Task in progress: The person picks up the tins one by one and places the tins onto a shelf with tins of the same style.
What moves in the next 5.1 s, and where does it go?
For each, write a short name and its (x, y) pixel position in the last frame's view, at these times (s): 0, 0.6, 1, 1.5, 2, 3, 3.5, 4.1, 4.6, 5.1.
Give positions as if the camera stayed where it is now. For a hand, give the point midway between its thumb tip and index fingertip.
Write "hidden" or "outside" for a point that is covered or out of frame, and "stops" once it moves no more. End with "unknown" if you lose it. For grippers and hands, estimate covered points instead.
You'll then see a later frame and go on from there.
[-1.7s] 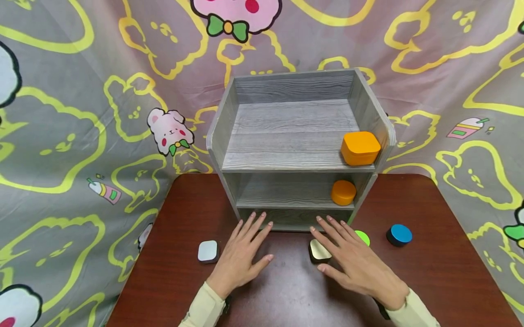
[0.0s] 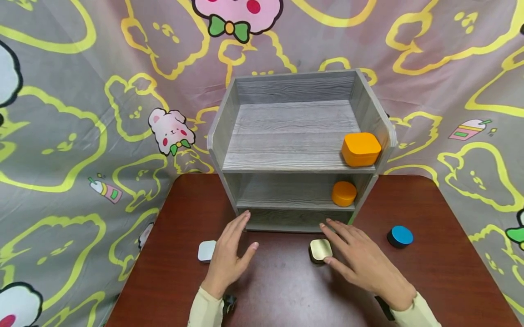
left hand: (254, 228) (243, 222) (237, 220) (235, 217) (231, 212) (226, 198) (225, 191) (224, 187) (227, 186) (227, 184)
right hand: (322, 243) (327, 241) (332, 239) (338, 237) (342, 235) (353, 232) (358, 229) (369, 230) (375, 229) (382, 226)

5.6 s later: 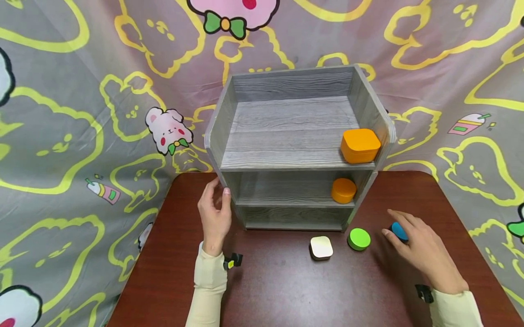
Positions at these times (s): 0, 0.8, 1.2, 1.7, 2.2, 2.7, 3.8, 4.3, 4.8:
blue round tin: (399, 233) (399, 233) (399, 233) (399, 233) (401, 233) (401, 233) (400, 232) (396, 235) (389, 236)
right hand: (387, 222) (395, 218) (396, 220) (399, 225) (397, 229) (398, 230) (397, 229) (395, 232) (387, 233)

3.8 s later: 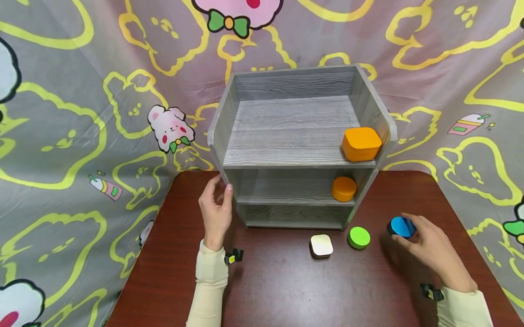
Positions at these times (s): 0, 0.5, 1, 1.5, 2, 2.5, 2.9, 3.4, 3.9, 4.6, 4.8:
blue round tin: (401, 228) (399, 230) (391, 230) (380, 231) (369, 230) (361, 228) (353, 224) (341, 218) (330, 210) (316, 204) (311, 202)
right hand: (397, 227) (395, 230) (388, 232) (376, 232) (364, 231) (355, 230) (349, 227) (337, 220) (326, 212) (312, 205) (308, 204)

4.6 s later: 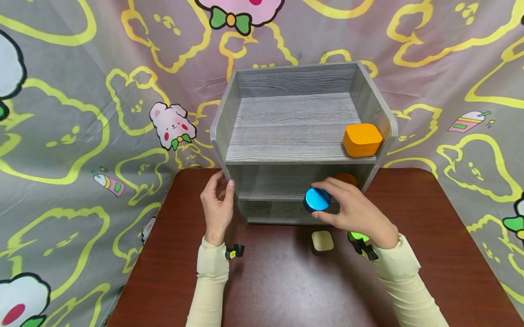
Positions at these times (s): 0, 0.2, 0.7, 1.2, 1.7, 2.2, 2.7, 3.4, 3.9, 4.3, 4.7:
blue round tin: (317, 200) (312, 198) (306, 193) (301, 186) stops
right hand: (313, 201) (309, 200) (303, 194) (296, 187) (295, 184) stops

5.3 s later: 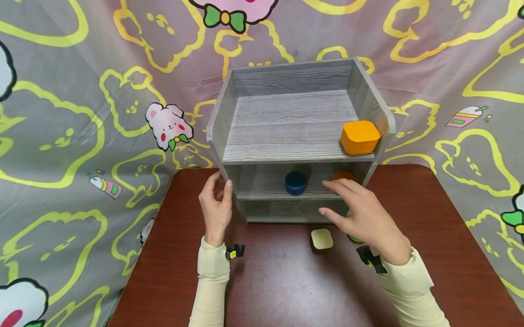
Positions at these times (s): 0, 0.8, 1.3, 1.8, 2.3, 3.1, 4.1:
right hand: (322, 198) (346, 206) (355, 208) (360, 211) (361, 214) (360, 220) (356, 228)

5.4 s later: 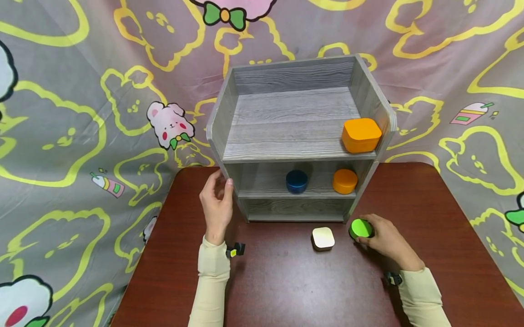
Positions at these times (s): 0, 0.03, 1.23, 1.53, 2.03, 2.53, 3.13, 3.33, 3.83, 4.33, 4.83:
green round tin: (361, 230) (361, 230) (361, 229) (361, 228) (362, 228) (362, 228) (362, 228) (361, 227) (359, 227) (355, 226) (350, 226)
right hand: (358, 231) (358, 231) (359, 230) (359, 230) (359, 228) (360, 228) (359, 229) (359, 228) (356, 228) (353, 228) (348, 227)

